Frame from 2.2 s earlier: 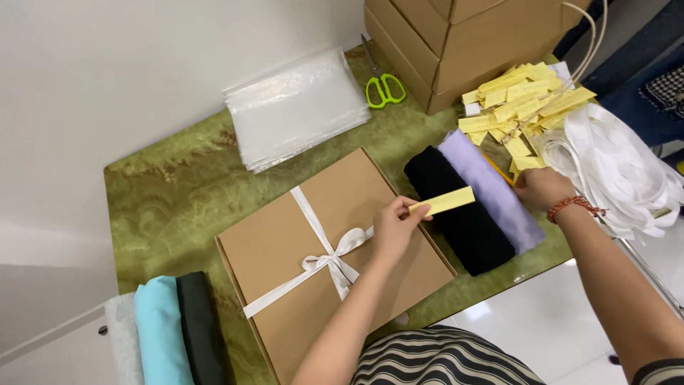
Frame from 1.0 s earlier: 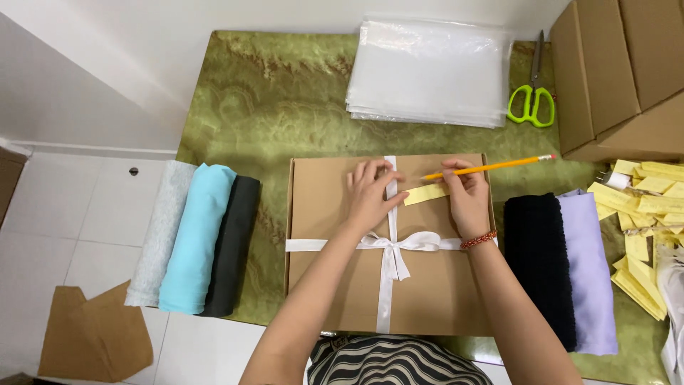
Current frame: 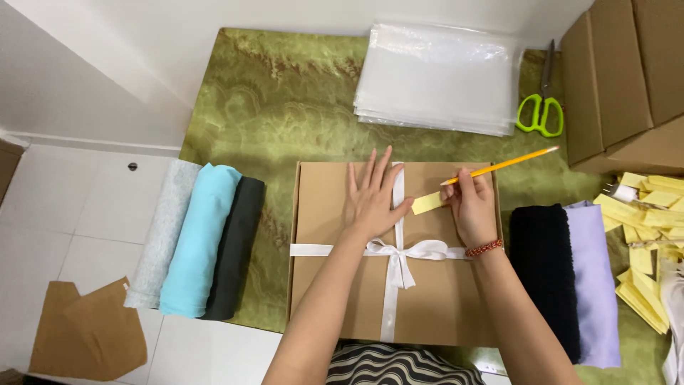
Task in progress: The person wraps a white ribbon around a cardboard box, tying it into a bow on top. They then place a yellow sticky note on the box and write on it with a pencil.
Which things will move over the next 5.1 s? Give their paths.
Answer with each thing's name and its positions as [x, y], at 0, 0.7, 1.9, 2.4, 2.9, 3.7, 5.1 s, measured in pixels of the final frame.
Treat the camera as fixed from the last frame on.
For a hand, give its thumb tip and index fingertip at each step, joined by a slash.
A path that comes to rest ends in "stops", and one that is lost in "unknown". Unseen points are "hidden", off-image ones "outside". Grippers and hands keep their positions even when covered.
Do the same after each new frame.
yellow paper note tag: [434, 200] [447, 207] [441, 207] stops
yellow pencil with pink eraser: [499, 166] [531, 179] [471, 183] [469, 187] [470, 184] [471, 183] [496, 176]
right hand: [461, 170]/[455, 174] [490, 180]/[476, 184] [427, 197]/[426, 199] [425, 201]/[428, 202] [427, 200]/[427, 206] [430, 199]/[435, 209] [445, 188]/[441, 197]

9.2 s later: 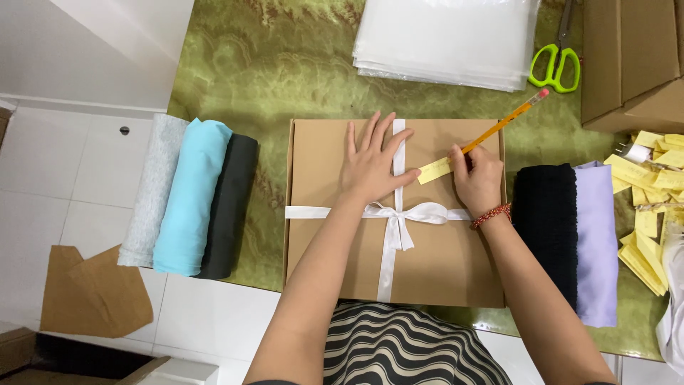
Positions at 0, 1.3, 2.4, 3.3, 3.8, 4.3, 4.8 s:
yellow pencil with pink eraser: [500, 125] [513, 124] [522, 126] [529, 128] [531, 128] [509, 141] [485, 143]
left hand: [419, 174]/[411, 131] [416, 177]/[437, 167] [415, 176]/[438, 166] [415, 174]/[438, 166] [416, 176]/[437, 166] [419, 169]/[436, 145] [419, 170]/[430, 146]
right hand: [450, 145]/[455, 162] [460, 142]/[462, 156] [468, 141]/[470, 156] [476, 139]/[480, 155] [480, 139]/[479, 151] [448, 149]/[442, 161] [432, 160]/[433, 171]

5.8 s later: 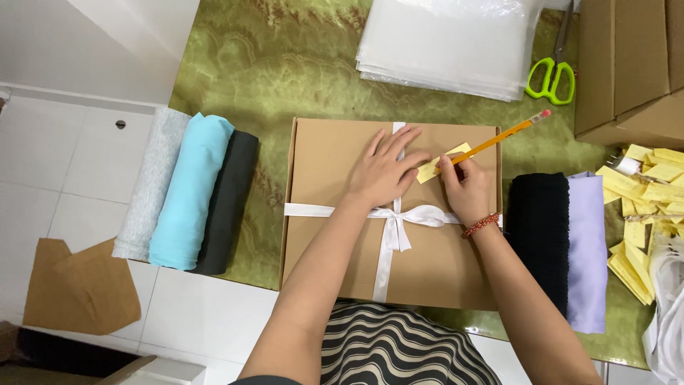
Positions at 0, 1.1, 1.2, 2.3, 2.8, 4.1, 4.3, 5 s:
yellow pencil with pink eraser: [494, 140] [494, 146] [493, 140] [499, 144] [496, 138] [503, 144] [517, 138] [516, 138]
right hand: [442, 157]/[439, 166] [444, 156]/[444, 167] [445, 157]/[446, 169] [448, 154]/[447, 165] [447, 155]/[450, 167] [455, 153]/[452, 160] [461, 148]/[456, 155] [462, 146]/[460, 159]

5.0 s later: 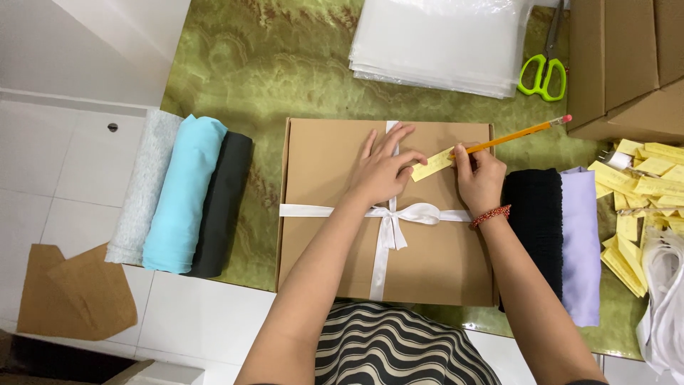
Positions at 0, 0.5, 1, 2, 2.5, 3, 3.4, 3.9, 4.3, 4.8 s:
yellow pencil with pink eraser: [511, 136] [510, 131] [513, 133] [520, 135] [558, 134] [530, 123] [524, 121] [522, 120] [621, 128] [620, 224]
right hand: [458, 144]/[456, 158] [458, 144]/[457, 157] [461, 143]/[459, 156] [461, 142]/[459, 154] [490, 132]/[483, 138] [470, 137]/[465, 147] [466, 138]/[466, 155] [469, 139]/[471, 155] [564, 165]/[555, 191] [602, 247]/[613, 254]

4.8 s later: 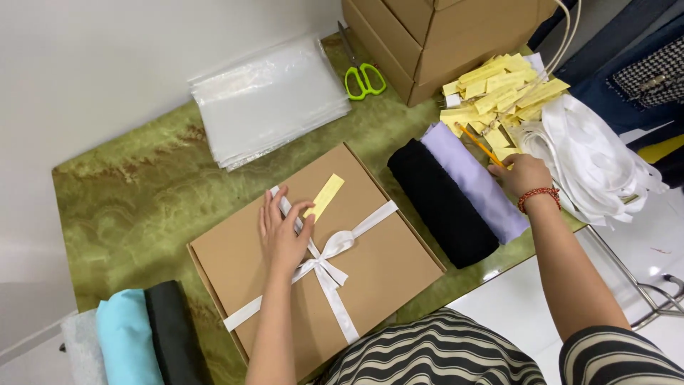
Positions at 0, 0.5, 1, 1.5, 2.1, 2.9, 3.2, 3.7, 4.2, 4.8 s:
cardboard box with white ribbon bow: [318, 260] [318, 260] [318, 260] [318, 260] [318, 260] [318, 260] [317, 254] [316, 254] [294, 235] [105, 194]
yellow paper note tag: [324, 198] [324, 198] [313, 204] [321, 220] [311, 215] [278, 282] stops
yellow pencil with pink eraser: [481, 147] [454, 133] hidden hidden hidden hidden hidden hidden hidden hidden
left hand: [313, 219]/[312, 208] [312, 217]/[310, 207] [310, 223]/[285, 202] [284, 233]/[267, 219] [302, 233]/[270, 212] [232, 287]/[214, 276] [227, 300]/[209, 296] [223, 339]/[236, 336] [207, 320]/[211, 311] outside
right hand: [488, 168]/[501, 167] [360, 169]/[361, 162] [329, 185]/[338, 173] [338, 190]/[339, 179] [340, 181]/[336, 173] [343, 197]/[339, 190] [385, 207]/[388, 185] [401, 221]/[405, 216] [389, 210]/[389, 211] [257, 169]/[264, 171]

